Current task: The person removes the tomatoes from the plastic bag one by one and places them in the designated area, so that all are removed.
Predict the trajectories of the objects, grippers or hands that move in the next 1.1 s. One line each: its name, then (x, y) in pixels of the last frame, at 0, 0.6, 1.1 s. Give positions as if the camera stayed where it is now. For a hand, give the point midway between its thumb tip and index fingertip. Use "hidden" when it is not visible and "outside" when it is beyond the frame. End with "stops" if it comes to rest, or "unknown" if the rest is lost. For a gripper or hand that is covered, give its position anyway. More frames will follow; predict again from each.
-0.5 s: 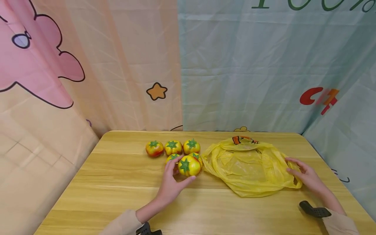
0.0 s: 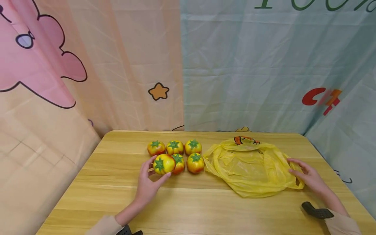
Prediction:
yellow-red tomato with green stem: (164, 164) (154, 164) (154, 164)
left hand: (162, 165) (152, 163) (152, 163)

